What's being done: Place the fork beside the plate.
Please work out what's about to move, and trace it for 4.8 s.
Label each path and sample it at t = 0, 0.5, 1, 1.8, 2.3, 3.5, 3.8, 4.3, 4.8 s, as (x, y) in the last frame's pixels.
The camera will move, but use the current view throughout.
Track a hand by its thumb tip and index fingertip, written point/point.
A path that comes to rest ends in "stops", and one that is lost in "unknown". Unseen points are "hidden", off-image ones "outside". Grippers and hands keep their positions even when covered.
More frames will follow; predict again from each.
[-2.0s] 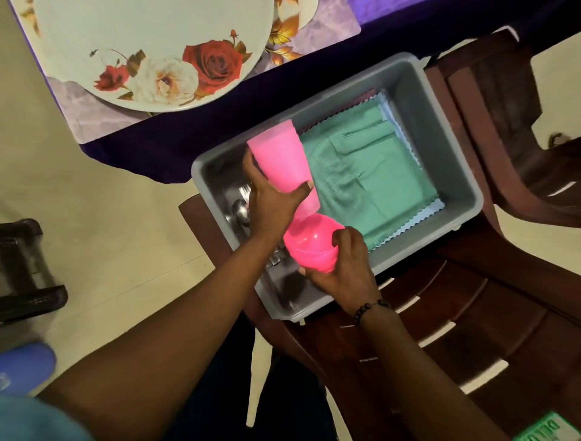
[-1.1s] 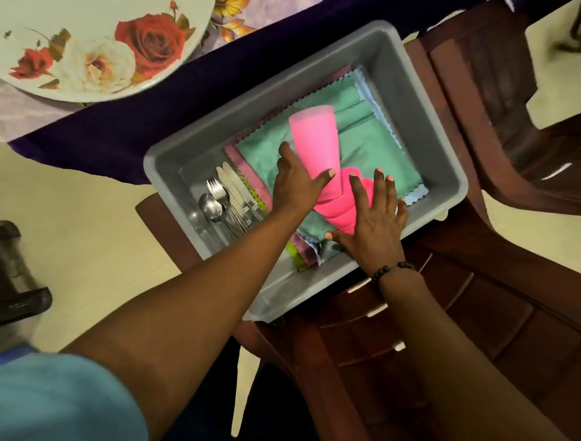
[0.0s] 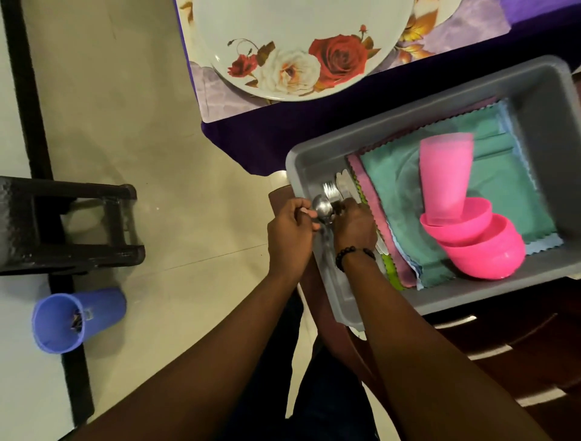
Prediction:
bunch of metal forks: (334, 195) (333, 195) (334, 200) (331, 199) (357, 189) outside (50, 6) outside outside
metal fork: hidden hidden hidden hidden hidden hidden (87, 2) outside outside
left hand: (300, 208)/(312, 206) (300, 207)/(312, 206) (301, 207)/(312, 206) (299, 206)/(310, 206) (304, 202)/(312, 204) (48, 36)/(105, 41) (82, 5)/(112, 13) outside (139, 18)/(150, 24)
right hand: (343, 212)/(343, 205) (349, 221)/(348, 218) (339, 217)/(351, 215) (348, 221)/(346, 218) (364, 203)/(370, 204) (53, 82)/(62, 121) (131, 30)/(143, 65) outside outside

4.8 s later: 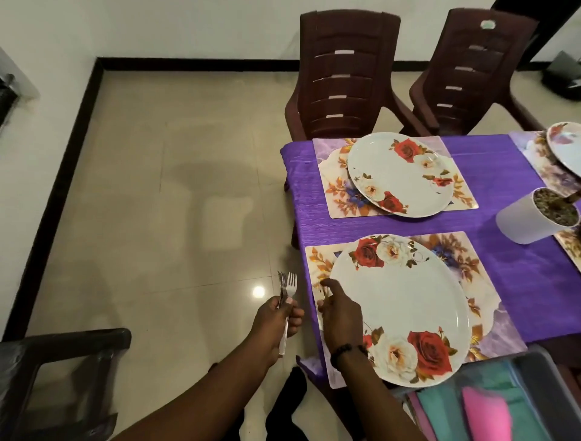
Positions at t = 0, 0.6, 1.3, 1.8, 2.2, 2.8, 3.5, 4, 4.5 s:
bunch of metal forks: (286, 305) (291, 300) (294, 293) (300, 279) (288, 224) (297, 145) (394, 113) (420, 122) (427, 125)
metal fork: hidden hidden hidden hidden (297, 233) (328, 156) (416, 138) (432, 149) (437, 152)
left hand: (292, 300)/(299, 305) (296, 294)/(304, 300) (298, 290)/(306, 293) (309, 272)/(317, 275) (295, 224)/(301, 231) (310, 144)/(312, 147) (404, 117)/(401, 118) (424, 131)/(422, 129) (426, 134)/(424, 134)
right hand: (330, 295)/(326, 279) (320, 316)/(325, 299) (318, 306)/(328, 293) (329, 251)/(329, 246) (316, 207)/(320, 201) (349, 158)/(359, 161) (431, 153)/(436, 152) (451, 166)/(453, 166) (453, 163)/(457, 168)

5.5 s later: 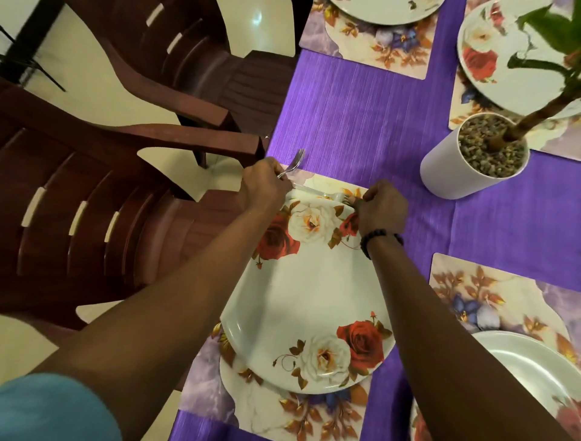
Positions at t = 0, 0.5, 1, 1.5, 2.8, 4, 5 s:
bunch of metal forks: (290, 167) (261, 206) (72, 325) outside outside outside outside
metal fork: (320, 194) (301, 191) (301, 191) (301, 191) hidden hidden hidden
left hand: (288, 181)/(283, 179) (265, 207)/(269, 209) (83, 308)/(89, 315) outside outside outside outside
right hand: (360, 194)/(368, 193) (315, 191)/(306, 201) (49, 293)/(62, 299) outside outside outside outside

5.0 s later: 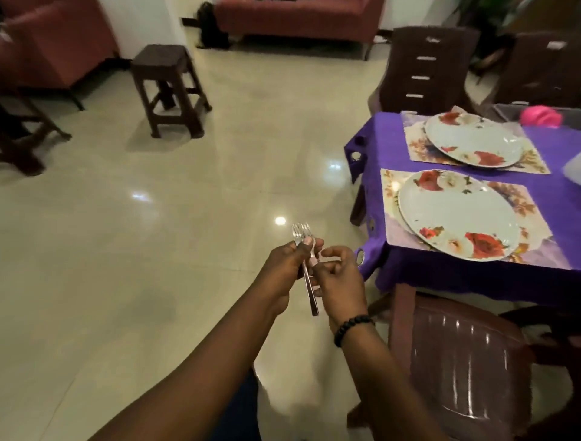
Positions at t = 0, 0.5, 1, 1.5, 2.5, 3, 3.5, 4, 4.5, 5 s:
bunch of metal forks: (300, 250) (348, 183) (358, 187) (373, 182) (389, 120) (411, 107) (466, 107) (502, 118) (522, 140) (520, 144)
metal fork: (310, 277) (352, 237) (387, 221) (381, 235) (379, 236) (379, 236) (379, 236) (379, 236) (379, 236) hidden
left hand: (312, 238)/(323, 245) (357, 184)/(364, 191) (365, 179)/(371, 185) (395, 190)/(378, 194) (386, 121)/(381, 132) (400, 102)/(399, 104) (456, 102)/(455, 102) (490, 112)/(492, 111) (513, 131)/(513, 132) (517, 134)/(513, 131)
right hand: (311, 257)/(320, 253) (353, 202)/(355, 195) (387, 217)/(388, 202) (385, 220)/(390, 208) (399, 116)/(396, 122) (426, 116)/(426, 113) (477, 120)/(481, 116) (512, 134)/(517, 129) (540, 153)/(540, 155) (538, 160)/(538, 164)

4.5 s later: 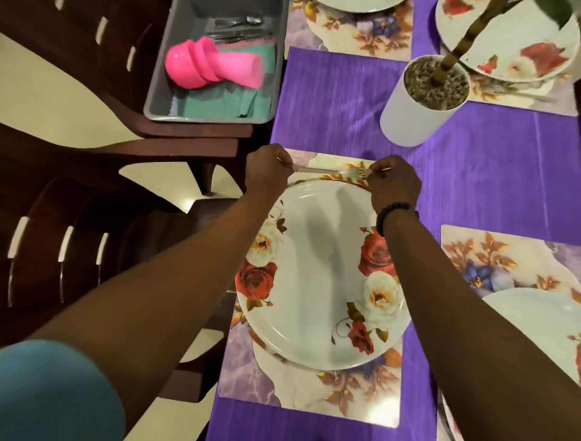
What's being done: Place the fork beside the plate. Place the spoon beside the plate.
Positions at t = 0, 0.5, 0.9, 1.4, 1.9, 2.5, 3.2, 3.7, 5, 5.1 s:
left hand: (289, 163)/(289, 163) (295, 159)/(288, 163) (256, 189)/(252, 187) outside/(4, 311) outside outside outside outside outside outside
right hand: (379, 168)/(376, 166) (380, 170)/(380, 170) (324, 191)/(325, 182) (32, 350)/(56, 302) outside outside outside outside outside outside

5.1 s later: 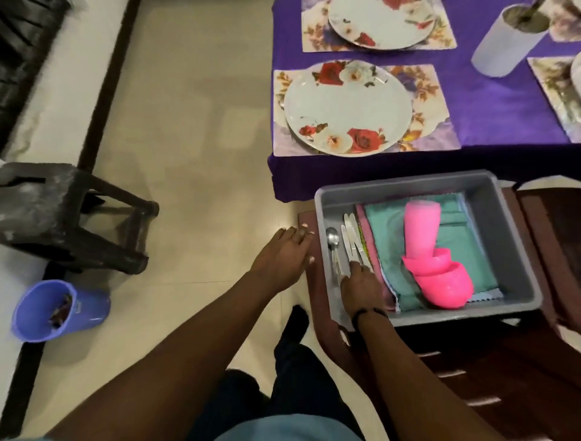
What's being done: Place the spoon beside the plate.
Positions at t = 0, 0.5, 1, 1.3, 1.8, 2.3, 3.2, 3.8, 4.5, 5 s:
bunch of metal spoons: (335, 250) (334, 246) (334, 248) (337, 251) (326, 196) (282, 129) (340, 85) (353, 91) (353, 85) (313, 40)
metal spoon: hidden hidden hidden hidden hidden hidden (387, 47) (418, 96) (416, 73) (397, 46)
left hand: (311, 255)/(311, 230) (322, 245)/(333, 225) (314, 249)/(327, 230) (318, 241)/(329, 226) (320, 161)/(324, 185) (278, 107)/(299, 125) (357, 67)/(358, 70) (370, 75)/(372, 79) (362, 64)/(372, 69) (322, 25)/(329, 32)
right hand: (347, 278)/(353, 266) (339, 256)/(339, 248) (334, 255)/(333, 255) (337, 258)/(336, 254) (322, 191)/(322, 193) (275, 141)/(276, 144) (390, 91)/(388, 74) (416, 117)/(422, 123) (435, 92)/(433, 92) (331, 5)/(336, 13)

